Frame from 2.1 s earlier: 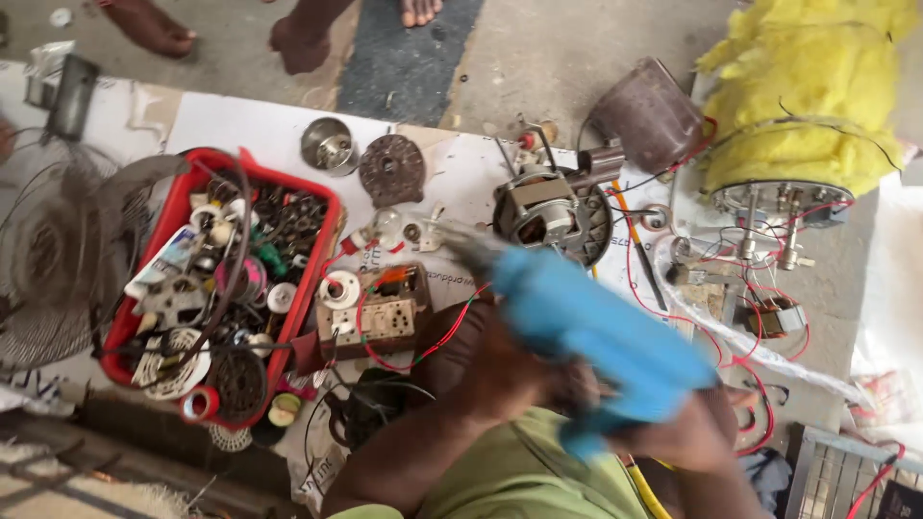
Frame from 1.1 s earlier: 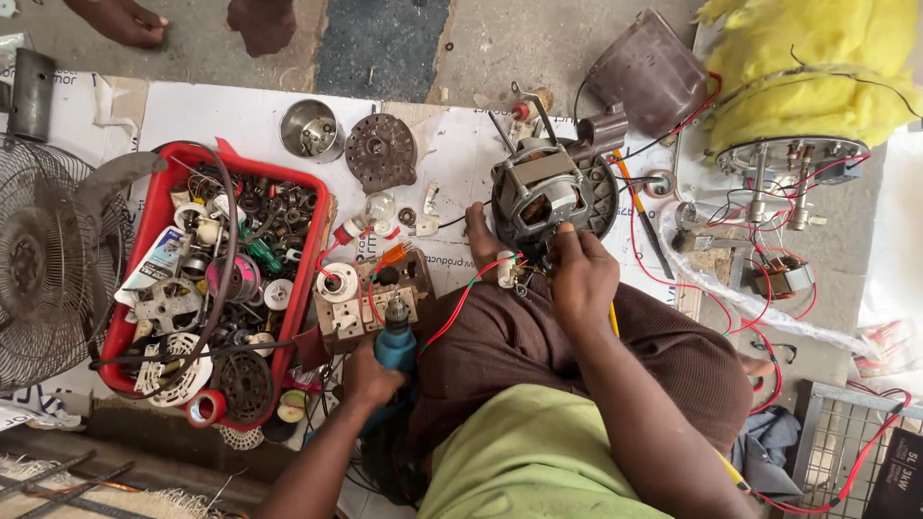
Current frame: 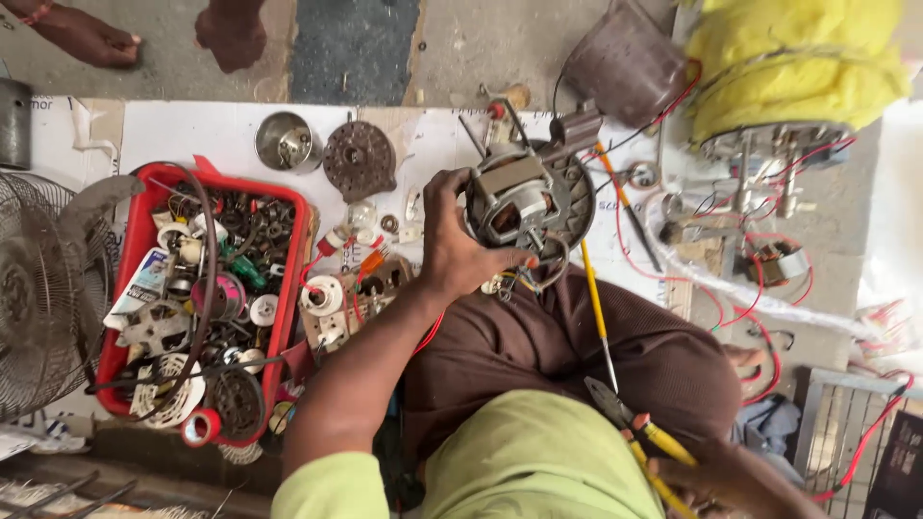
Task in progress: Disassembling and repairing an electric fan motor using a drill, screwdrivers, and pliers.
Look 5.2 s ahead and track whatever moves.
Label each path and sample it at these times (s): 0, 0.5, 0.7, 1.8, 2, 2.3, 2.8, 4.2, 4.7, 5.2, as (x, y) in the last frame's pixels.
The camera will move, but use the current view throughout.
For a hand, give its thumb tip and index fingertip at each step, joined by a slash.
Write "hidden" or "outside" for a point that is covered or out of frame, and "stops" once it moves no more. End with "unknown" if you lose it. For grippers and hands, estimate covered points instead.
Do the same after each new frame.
blue electric drill: (378, 383) (368, 401) (358, 418) stops
metal fan motor with shaft and wiring: (511, 196) (546, 197) (581, 224) (552, 231) (544, 239) (544, 266) (547, 234) (554, 232) (548, 205) (543, 214)
yellow-handled pliers: (637, 430) (671, 443) (671, 443) (637, 399) (640, 401) (835, 443) outside (659, 431) stops
left hand: (527, 263)/(465, 175) (547, 246)/(517, 146) (569, 291)/(592, 141) (478, 198)/(576, 201) (465, 213)/(554, 211) (475, 221)/(547, 236) (523, 204)/(555, 193) (456, 199)/(565, 194) (448, 192)/(561, 173) (455, 194)/(558, 173)
right hand: (658, 475)/(670, 455) (608, 275)/(633, 167) (600, 310)/(631, 135) (663, 434)/(677, 449) (684, 455)/(673, 435) (815, 444)/(801, 424) (757, 354)/(757, 293) (643, 309)/(628, 298) (675, 298)/(668, 291) (703, 281)/(700, 358)

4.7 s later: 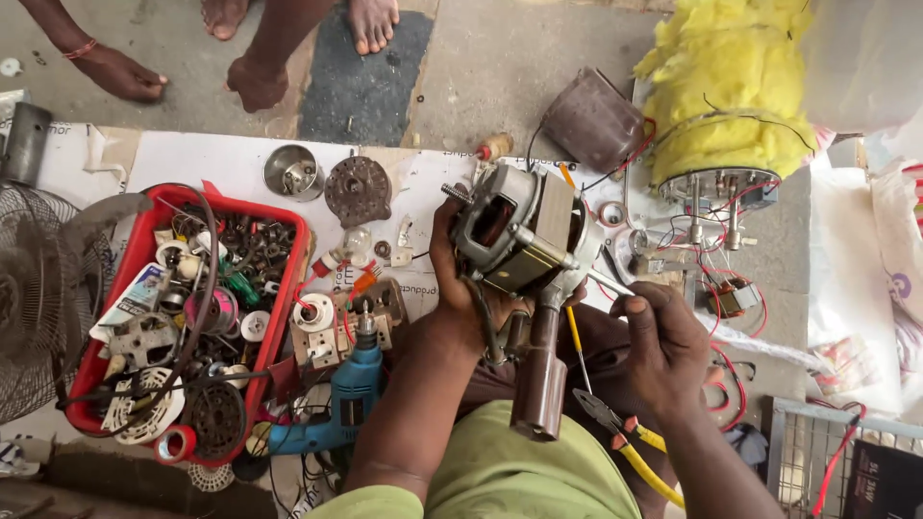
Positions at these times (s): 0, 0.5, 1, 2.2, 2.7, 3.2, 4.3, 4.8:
metal fan motor with shaft and wiring: (525, 231) (522, 237) (538, 260) (528, 247) (545, 251) (537, 256) (554, 239) (581, 221)
yellow-handled pliers: (625, 434) (625, 434) (625, 434) (625, 434) (625, 434) (625, 434) (629, 437) (758, 457)
left hand: (443, 202)/(534, 189) (449, 203)/(532, 188) (446, 205)/(530, 189) (449, 208)/(540, 193) (477, 205)/(523, 197) (465, 210)/(525, 206) (514, 208)/(547, 195) (536, 194)/(568, 187)
right hand: (630, 303)/(625, 299) (651, 288)/(654, 355) (642, 318)/(618, 329) (641, 321)/(626, 322) (604, 312)/(596, 312) (606, 308)/(594, 329) (657, 486)/(664, 470) (752, 468)/(707, 444)

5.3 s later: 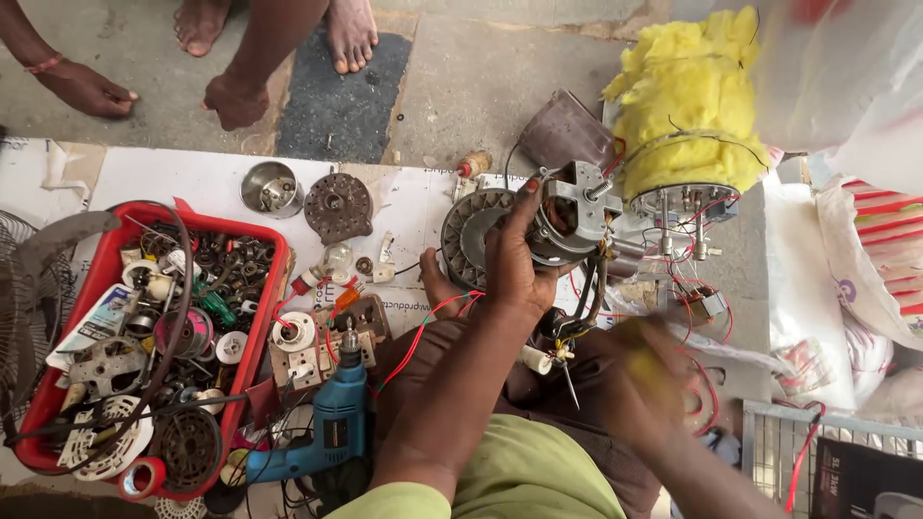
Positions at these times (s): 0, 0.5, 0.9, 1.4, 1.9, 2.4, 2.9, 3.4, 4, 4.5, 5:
metal fan motor with shaft and wiring: (571, 213) (556, 222) (532, 236) (529, 235) (528, 231) (550, 248) (554, 237) (555, 248) (560, 255) (559, 260) (547, 246)
yellow-handled pliers: (652, 368) (644, 440) (617, 435) stops
left hand: (526, 195)/(549, 190) (515, 212)/(543, 196) (458, 218)/(521, 191) (439, 242)/(484, 197) (440, 247)/(494, 217) (452, 224)/(509, 202) (476, 211)/(548, 201) (466, 223)/(540, 207) (487, 215)/(570, 214) (486, 212)/(562, 209) (492, 223)/(549, 218)
right hand: (596, 370)/(597, 372) (646, 473)/(634, 454) (682, 308)/(683, 277) (663, 281)/(660, 328) (666, 307)/(645, 315) (623, 312)/(602, 315) (612, 292)/(616, 280) (649, 297)/(641, 338) (645, 327)/(625, 331) (657, 323)/(639, 359) (627, 320)/(624, 305)

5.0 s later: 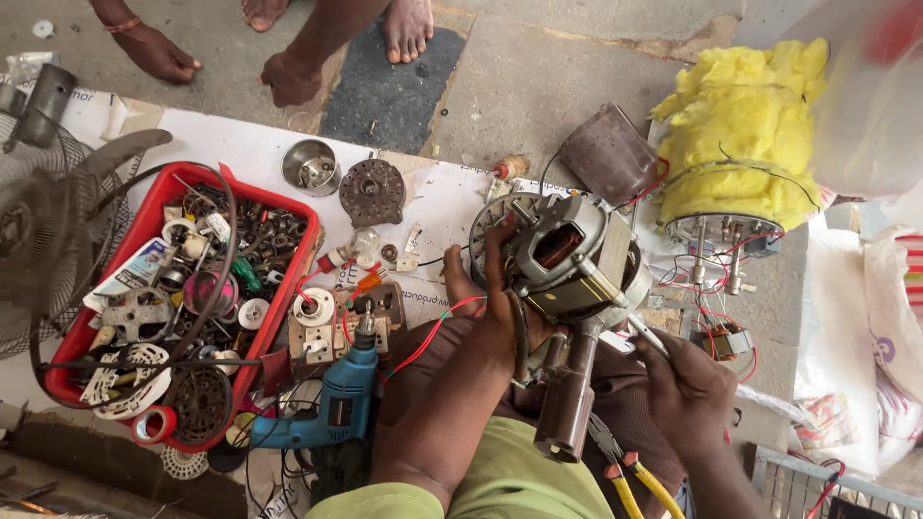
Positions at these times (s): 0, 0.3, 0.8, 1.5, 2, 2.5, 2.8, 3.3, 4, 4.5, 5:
metal fan motor with shaft and wiring: (575, 261) (568, 263) (583, 266) (561, 265) (560, 233) (551, 233) (538, 234) (541, 272) (548, 273) stops
yellow-handled pliers: (620, 464) (620, 464) (620, 464) (626, 477) (693, 396) (596, 324) (750, 458) (613, 460) stops
left hand: (521, 231)/(580, 233) (533, 241)/(576, 235) (520, 233)/(572, 226) (471, 216)/(530, 203) (487, 210)/(564, 180) (485, 202)/(555, 183) (466, 206)/(525, 189) (457, 239)/(558, 209) (464, 243)/(548, 217) (465, 243)/(561, 216) (470, 244)/(561, 215)
right hand: (648, 346)/(646, 330) (660, 353)/(623, 356) (681, 348)/(672, 333) (631, 508)/(623, 487) (675, 440)/(659, 391) (564, 393)/(575, 415) (711, 485)/(698, 475) (731, 306)/(702, 276) (700, 254)/(678, 260) (693, 254)/(682, 250) (684, 267)/(675, 247)

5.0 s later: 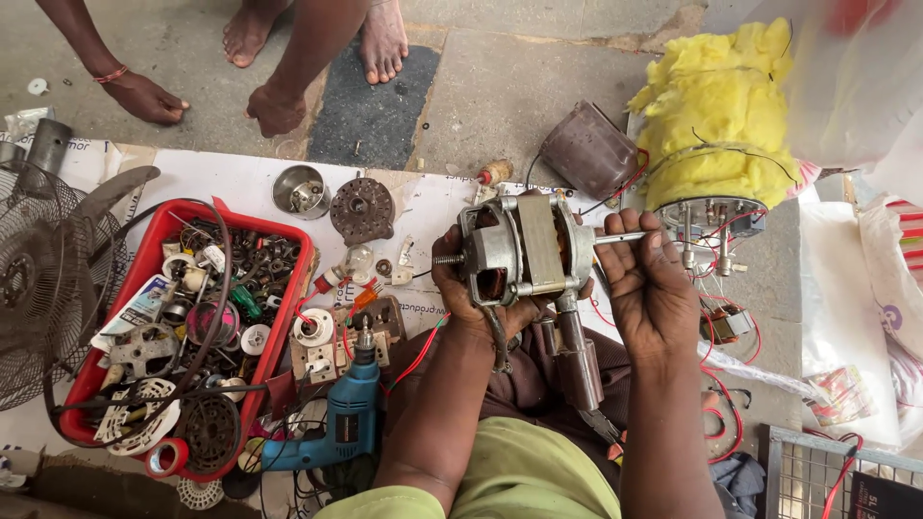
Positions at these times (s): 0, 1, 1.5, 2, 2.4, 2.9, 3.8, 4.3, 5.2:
metal fan motor with shaft and wiring: (525, 247) (528, 213) (526, 226) (524, 235) (509, 224) (509, 224) (509, 224) (530, 216) (529, 221)
short thin grey wire sleeve: hidden hidden hidden hidden hidden hidden hidden (598, 233) (574, 244)
left hand: (445, 230)/(529, 195) (540, 212)/(517, 158) (566, 255)/(526, 204) (384, 216)/(386, 217) (405, 258)/(408, 251) (438, 280)/(438, 283) (519, 268)/(514, 244) (581, 240)/(526, 160) (550, 301)/(548, 287)
right hand: (657, 236)/(647, 218) (641, 258)/(619, 261) (569, 254)/(553, 257) (564, 252)/(562, 250) (645, 322)/(631, 321) (650, 343)/(638, 337) (537, 297)/(534, 276) (614, 241)/(613, 234) (596, 254)/(591, 247)

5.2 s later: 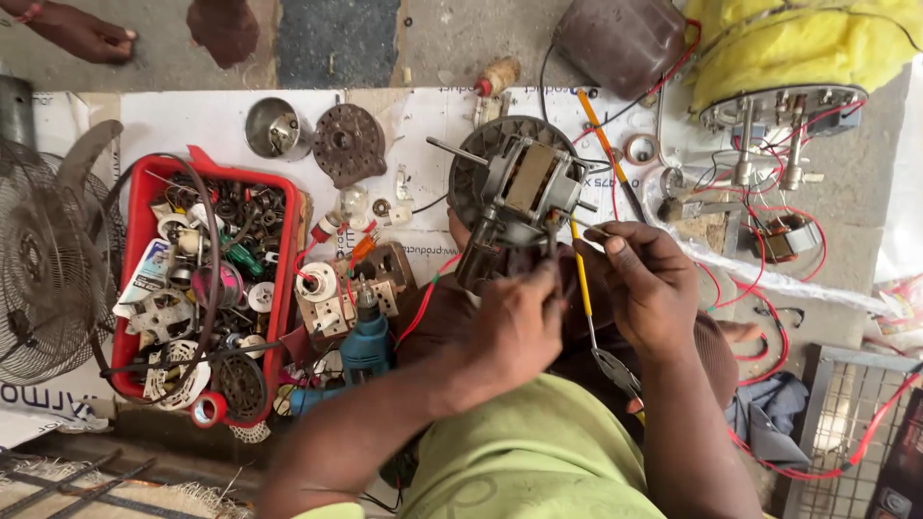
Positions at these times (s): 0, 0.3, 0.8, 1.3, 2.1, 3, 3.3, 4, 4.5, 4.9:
short thin grey wire sleeve: (591, 229) (577, 237) (578, 235) (571, 233) (571, 239) (553, 298) (578, 238) (571, 233) stops
left hand: (560, 302)/(559, 283) (585, 297)/(584, 273) (520, 286)/(509, 264) (579, 300)/(568, 289) (500, 276)/(465, 242) (503, 283)/(480, 250) (515, 269)/(455, 209) (572, 242)/(521, 172) (572, 244)/(521, 173) (576, 249)/(511, 169)
right hand: (619, 244)/(613, 233) (601, 255)/(597, 245) (600, 252)/(596, 242) (585, 242)/(587, 235) (588, 247)/(585, 245) (594, 289)/(583, 286) (607, 260)/(603, 252) (598, 253)/(597, 241) (596, 254)/(595, 244) (590, 253)/(583, 245)

